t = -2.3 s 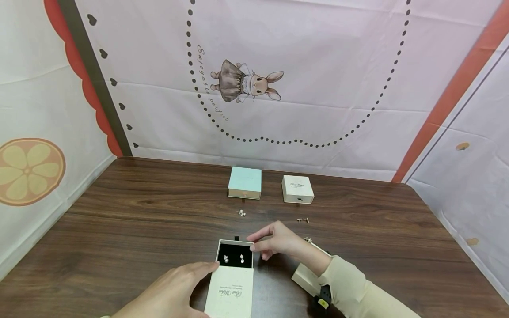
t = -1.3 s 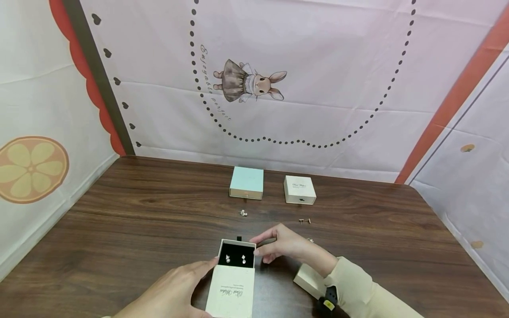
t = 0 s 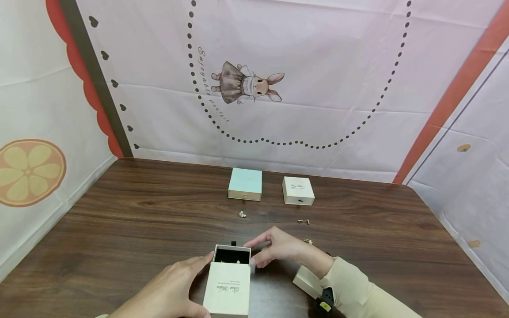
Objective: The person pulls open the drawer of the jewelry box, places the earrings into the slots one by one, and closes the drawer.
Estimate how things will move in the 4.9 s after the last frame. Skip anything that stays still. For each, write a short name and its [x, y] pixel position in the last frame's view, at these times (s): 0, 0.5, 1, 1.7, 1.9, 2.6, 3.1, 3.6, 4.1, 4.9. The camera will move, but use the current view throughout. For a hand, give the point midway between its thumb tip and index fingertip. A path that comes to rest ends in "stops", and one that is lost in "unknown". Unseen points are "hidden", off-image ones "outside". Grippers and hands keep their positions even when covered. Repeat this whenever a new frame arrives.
cream drawer jewelry box: [311, 277] [311, 277] [311, 277] [311, 277] [311, 277] [311, 277] [311, 277] [311, 277] [311, 277] [322, 277]
left hand: [210, 283] [210, 282] [210, 280] [211, 280] [211, 282] [220, 271] [252, 272] [282, 274] [296, 284] [301, 286]
right hand: [244, 258] [244, 258] [243, 261] [239, 270] [238, 271] [244, 257] [264, 243] [289, 237] [313, 237] [327, 247]

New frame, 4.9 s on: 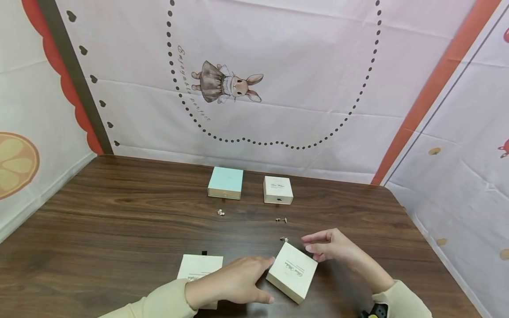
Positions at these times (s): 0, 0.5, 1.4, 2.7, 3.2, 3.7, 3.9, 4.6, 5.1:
cream drawer jewelry box: [292, 272] [293, 275] [291, 281] stops
left hand: [272, 281] [273, 289] [270, 283] [274, 283] [274, 285] [274, 285] [274, 284] [274, 288] [274, 292]
right hand: [301, 244] [294, 249] [282, 253] [286, 252] [286, 248] [285, 244] stops

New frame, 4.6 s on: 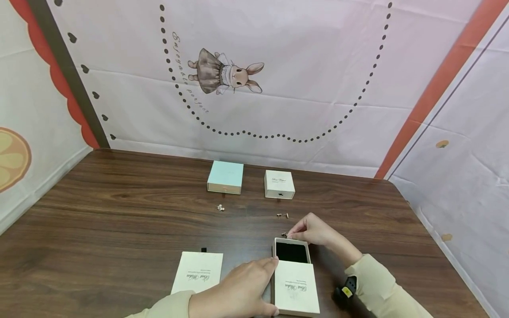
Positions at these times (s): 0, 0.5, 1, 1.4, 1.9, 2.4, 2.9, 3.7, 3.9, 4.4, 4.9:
small flower stud earring: [287, 235] [287, 235] [287, 235] [288, 233] [288, 232] [292, 228] [293, 226] [293, 224] [287, 225] [290, 222] [294, 233]
right hand: [286, 238] [287, 237] [287, 232] [287, 234] [287, 234] [291, 229] [293, 229] [291, 226] [287, 227] [287, 225] [289, 235]

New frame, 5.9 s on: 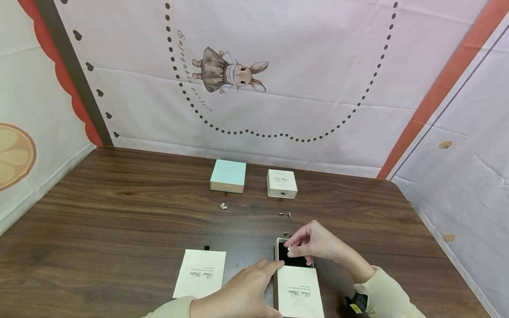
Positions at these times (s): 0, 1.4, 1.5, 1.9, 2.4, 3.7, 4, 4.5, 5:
small flower stud earring: [289, 249] [286, 257] stops
right hand: [283, 253] [281, 261] [282, 260] [284, 257] [282, 260] [281, 261] [283, 261] [283, 260] [287, 242]

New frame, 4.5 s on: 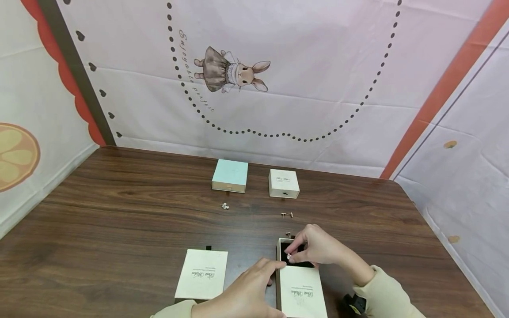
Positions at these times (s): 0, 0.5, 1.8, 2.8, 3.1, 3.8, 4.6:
small flower stud earring: [288, 234] [288, 234] [288, 233] [290, 231] [295, 229] [297, 231] [302, 243]
right hand: [284, 260] [289, 242] [287, 235] [288, 235] [291, 232] [295, 234] [298, 246]

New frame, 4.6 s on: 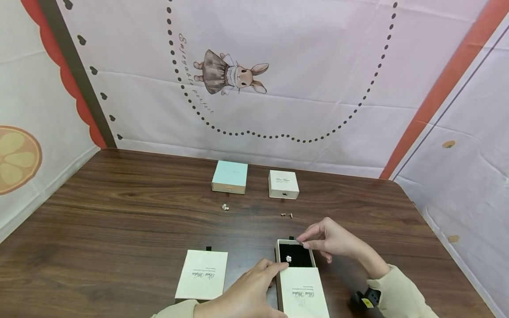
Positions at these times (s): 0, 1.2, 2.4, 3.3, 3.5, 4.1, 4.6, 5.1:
small flower stud earring: [301, 243] [302, 255] [300, 257] [302, 259] [302, 259] [302, 259] [302, 259] hidden
right hand: [297, 246] [295, 259] [296, 259] [306, 238] [305, 237] [305, 243] [306, 252] [307, 259]

